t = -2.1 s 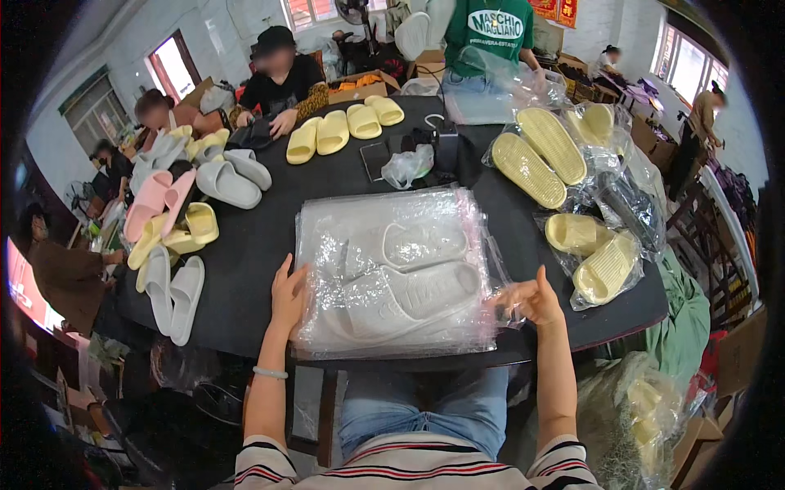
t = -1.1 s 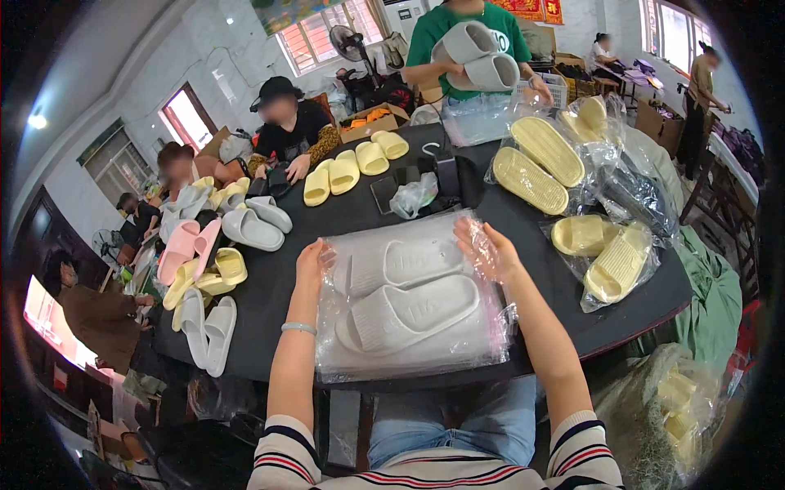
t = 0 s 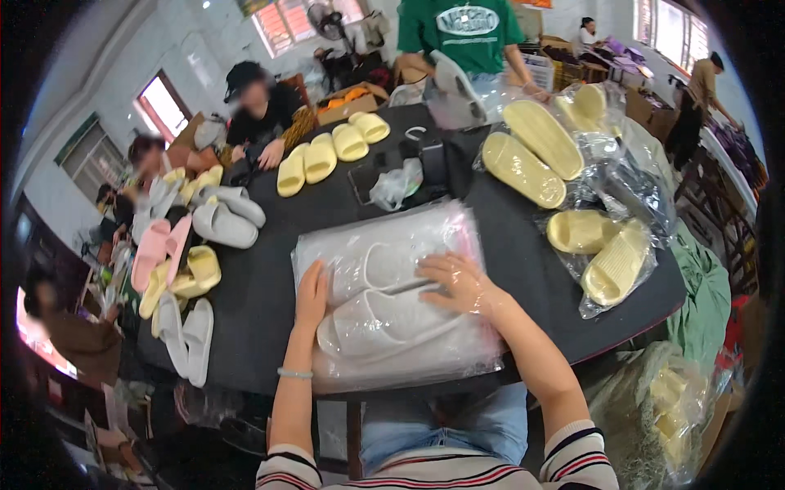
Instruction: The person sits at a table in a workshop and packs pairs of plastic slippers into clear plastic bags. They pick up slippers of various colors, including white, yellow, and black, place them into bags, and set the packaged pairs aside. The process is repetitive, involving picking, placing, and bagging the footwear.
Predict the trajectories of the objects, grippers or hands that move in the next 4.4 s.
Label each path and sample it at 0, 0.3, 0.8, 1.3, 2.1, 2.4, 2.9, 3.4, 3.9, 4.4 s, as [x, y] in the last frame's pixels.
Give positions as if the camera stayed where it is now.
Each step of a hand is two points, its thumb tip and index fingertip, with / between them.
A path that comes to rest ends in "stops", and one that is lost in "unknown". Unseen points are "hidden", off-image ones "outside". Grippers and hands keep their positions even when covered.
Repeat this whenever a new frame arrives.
pair of white slippers: [386, 300] [390, 300] [407, 292] [546, 214] [383, 280] [388, 279] [384, 276] [389, 264] [243, 318] [242, 329]
clear plastic bag: [395, 298] [395, 298] [397, 294] [411, 289] hidden hidden hidden hidden hidden hidden
left hand: [323, 277]/[320, 263] [332, 279]/[331, 266] [329, 277]/[326, 261] [359, 285]/[341, 258] [295, 269]/[305, 258] [315, 269]/[321, 260] [367, 285]/[363, 268] [381, 272]/[382, 255] [232, 321]/[232, 317] [217, 365]/[194, 362]
right hand: [425, 297]/[422, 271] [418, 299]/[415, 271] [403, 290]/[406, 276] [558, 214]/[555, 202] [398, 274]/[396, 268] [450, 272]/[444, 269] [448, 264]/[447, 244] [451, 265]/[447, 243] [455, 271]/[445, 250] [457, 272]/[448, 253]

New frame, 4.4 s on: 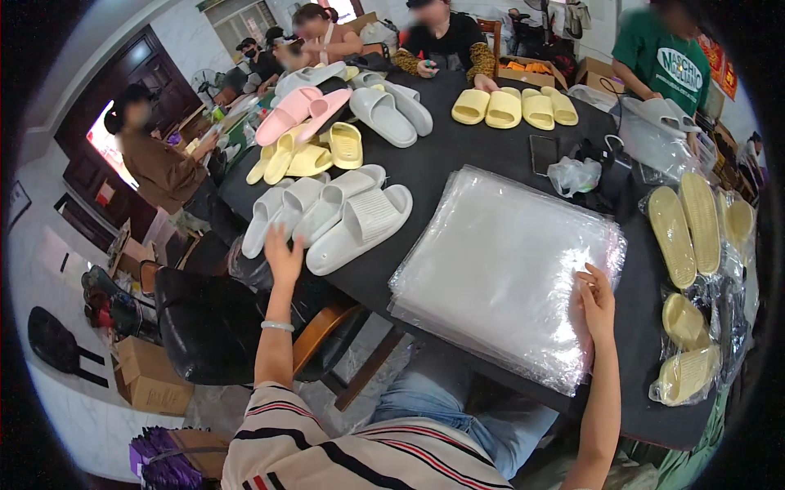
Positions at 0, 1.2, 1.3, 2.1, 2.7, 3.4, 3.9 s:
pair of white slippers: [351, 218] [354, 207] [353, 208] [329, 200] stops
pair of white slippers: [280, 208] [284, 204] [283, 205] [262, 206] [305, 193] stops
clear plastic bag: [687, 353] [687, 353] [687, 353] [687, 353] [687, 353] [687, 353] [672, 359]
left hand: [303, 238]/[281, 224] [355, 255]/[344, 224] [355, 253]/[343, 222] [327, 235]/[313, 205] [444, 223]/[433, 203] [469, 247]/[471, 217] [479, 253]/[479, 222]
right hand: [584, 287]/[586, 265] [581, 290]/[582, 271] [581, 291]/[582, 271] [582, 291]/[583, 267] [598, 273]/[614, 261] [644, 310]/[681, 288] [705, 364]/[702, 365]

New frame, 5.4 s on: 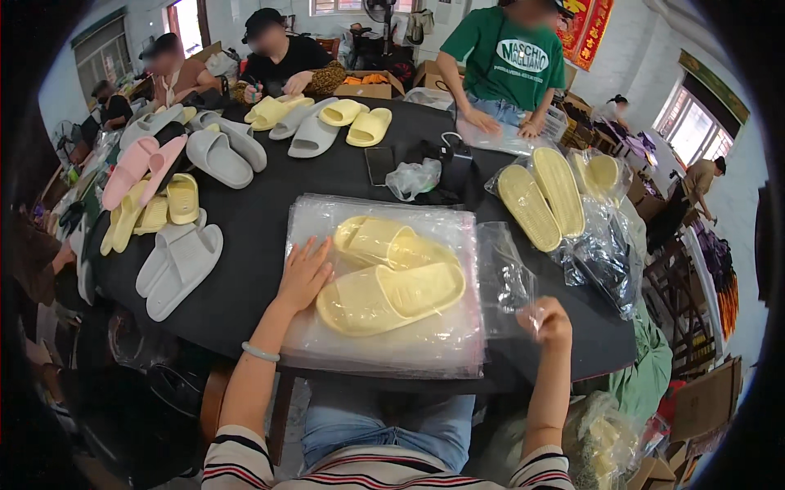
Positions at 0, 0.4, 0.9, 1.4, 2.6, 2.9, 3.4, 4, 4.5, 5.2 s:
pair of yellow slippers: [391, 276] [386, 276] [377, 269] [369, 273] [367, 291] [368, 289] [372, 293] [416, 282] [479, 269] [494, 267]
clear plastic bag: [420, 276] [414, 275] [407, 268] [402, 273] [395, 290] [397, 290] [393, 287] [395, 285] [390, 275] [384, 280]
left hand: [329, 267]/[326, 240] [320, 263]/[323, 242] [313, 257]/[319, 248] [309, 255]/[312, 241] [304, 259]/[307, 248] [305, 258]/[308, 248] [307, 263]/[311, 254] [307, 258]/[311, 248] [283, 247]/[287, 236] [344, 295]/[333, 259]
right hand: [541, 331]/[541, 334] [550, 259]/[512, 278] [535, 215]/[513, 214] [460, 300]/[454, 296] [431, 319]/[441, 308] [430, 307]/[437, 264] [418, 316]/[418, 279] [469, 301]/[470, 269] [525, 290]/[525, 259] [535, 288]/[540, 261]

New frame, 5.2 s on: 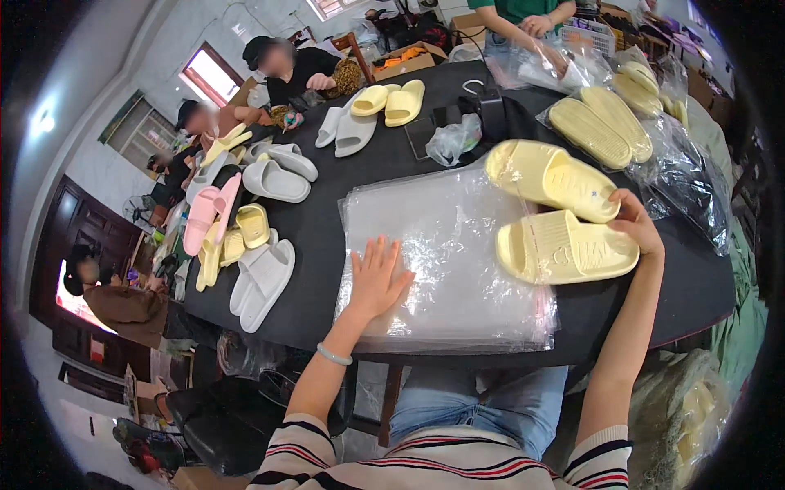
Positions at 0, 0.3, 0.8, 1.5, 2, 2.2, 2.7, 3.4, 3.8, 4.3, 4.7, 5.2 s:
pair of yellow slippers: [562, 214] [604, 159] [463, 163] [434, 241] [434, 242] [431, 241] [355, 269] [304, 127] stops
clear plastic bag: [454, 251] [447, 253] [447, 277] hidden hidden hidden hidden hidden hidden hidden hidden hidden
left hand: [410, 275]/[394, 242] [416, 281]/[395, 242] [419, 289]/[404, 246] [347, 258]/[340, 231] [428, 247]/[433, 230] [413, 242]/[413, 239] [319, 264]/[330, 256] [364, 207]/[366, 189] [383, 246]/[375, 222] [358, 241]/[353, 222] [379, 255]/[362, 226] [377, 258]/[361, 230]
right hand: [611, 231]/[611, 197] [650, 205]/[655, 177] [545, 205]/[546, 172] [520, 247]/[532, 199] [523, 245]/[505, 216] [524, 249]/[510, 221] [523, 251]/[510, 235] [517, 249]/[506, 238] [523, 245]/[512, 230] [533, 201]/[541, 190] [604, 165]/[622, 153] [620, 150]/[631, 135]

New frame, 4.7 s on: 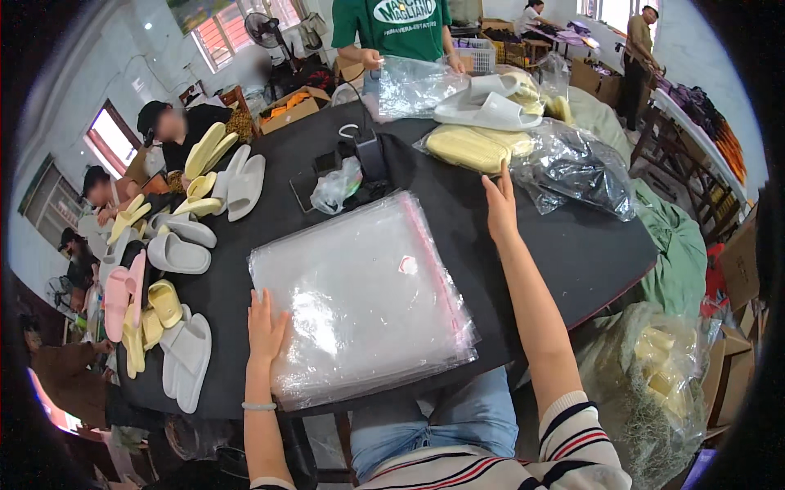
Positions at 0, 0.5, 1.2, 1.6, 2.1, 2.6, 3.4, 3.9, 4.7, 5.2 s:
pair of yellow slippers: [476, 147] [475, 156] [321, 290] [358, 286] [354, 290] [344, 312] [348, 312] [349, 308] [368, 310] [348, 319]
clear plastic bag: [478, 149] [477, 158] [332, 292] [369, 286] [365, 290] [360, 308] [360, 308] [360, 305] [374, 312] [367, 310]
left hand: [287, 314]/[264, 290] [286, 317]/[264, 293] [288, 320]/[275, 294] [283, 315]/[267, 293] [288, 325]/[290, 326] [277, 358]/[274, 349] [297, 325]/[292, 301] [304, 322]/[297, 297] [296, 318]/[286, 295] [310, 322]/[295, 297]
right hand: [483, 178]/[501, 161] [496, 160]/[506, 143] [420, 267]/[389, 261] [433, 203]/[429, 207] [416, 238]/[411, 216] [418, 251]/[410, 218] [388, 300]/[373, 279] [375, 324]/[351, 305] [420, 320]/[402, 294] [342, 328]/[320, 312]

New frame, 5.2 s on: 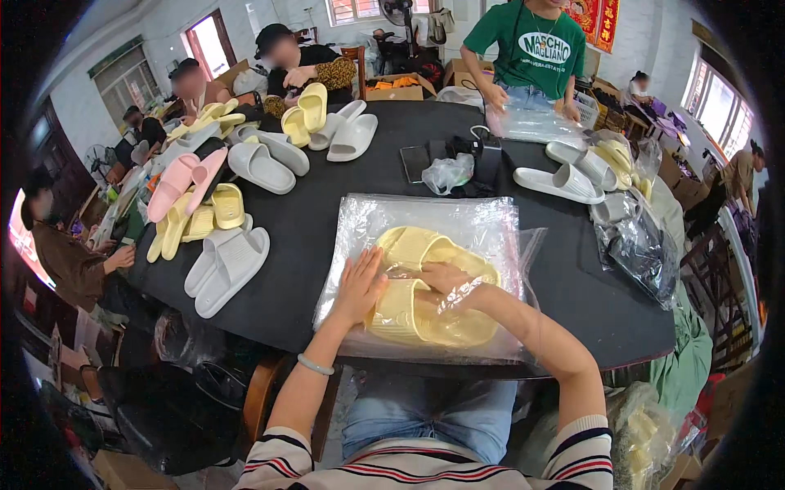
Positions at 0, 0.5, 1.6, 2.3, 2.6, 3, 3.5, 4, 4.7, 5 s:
pair of yellow slippers: [429, 288] [528, 291] [469, 268] [458, 276] [466, 274] [471, 275] [463, 279] [356, 274] [280, 118] [280, 118]
clear plastic bag: [442, 288] [434, 290] [413, 272] hidden hidden hidden hidden hidden hidden hidden
left hand: [384, 278]/[376, 250] [398, 285]/[376, 254] [356, 207]/[355, 217] [376, 274]/[376, 255] [446, 319]/[451, 294] [460, 277]/[465, 268] [445, 247]/[441, 243] [311, 222]/[310, 219] [322, 177]/[318, 147] [319, 234]/[314, 231]
right hand: [417, 294]/[402, 272] [542, 293]/[534, 273] [483, 265]/[476, 240] [471, 274]/[467, 251] [527, 238]/[518, 237] [532, 243]/[523, 241] [516, 256]/[517, 241] [497, 291]/[490, 272] [500, 285]/[496, 262] [525, 249]/[536, 236]

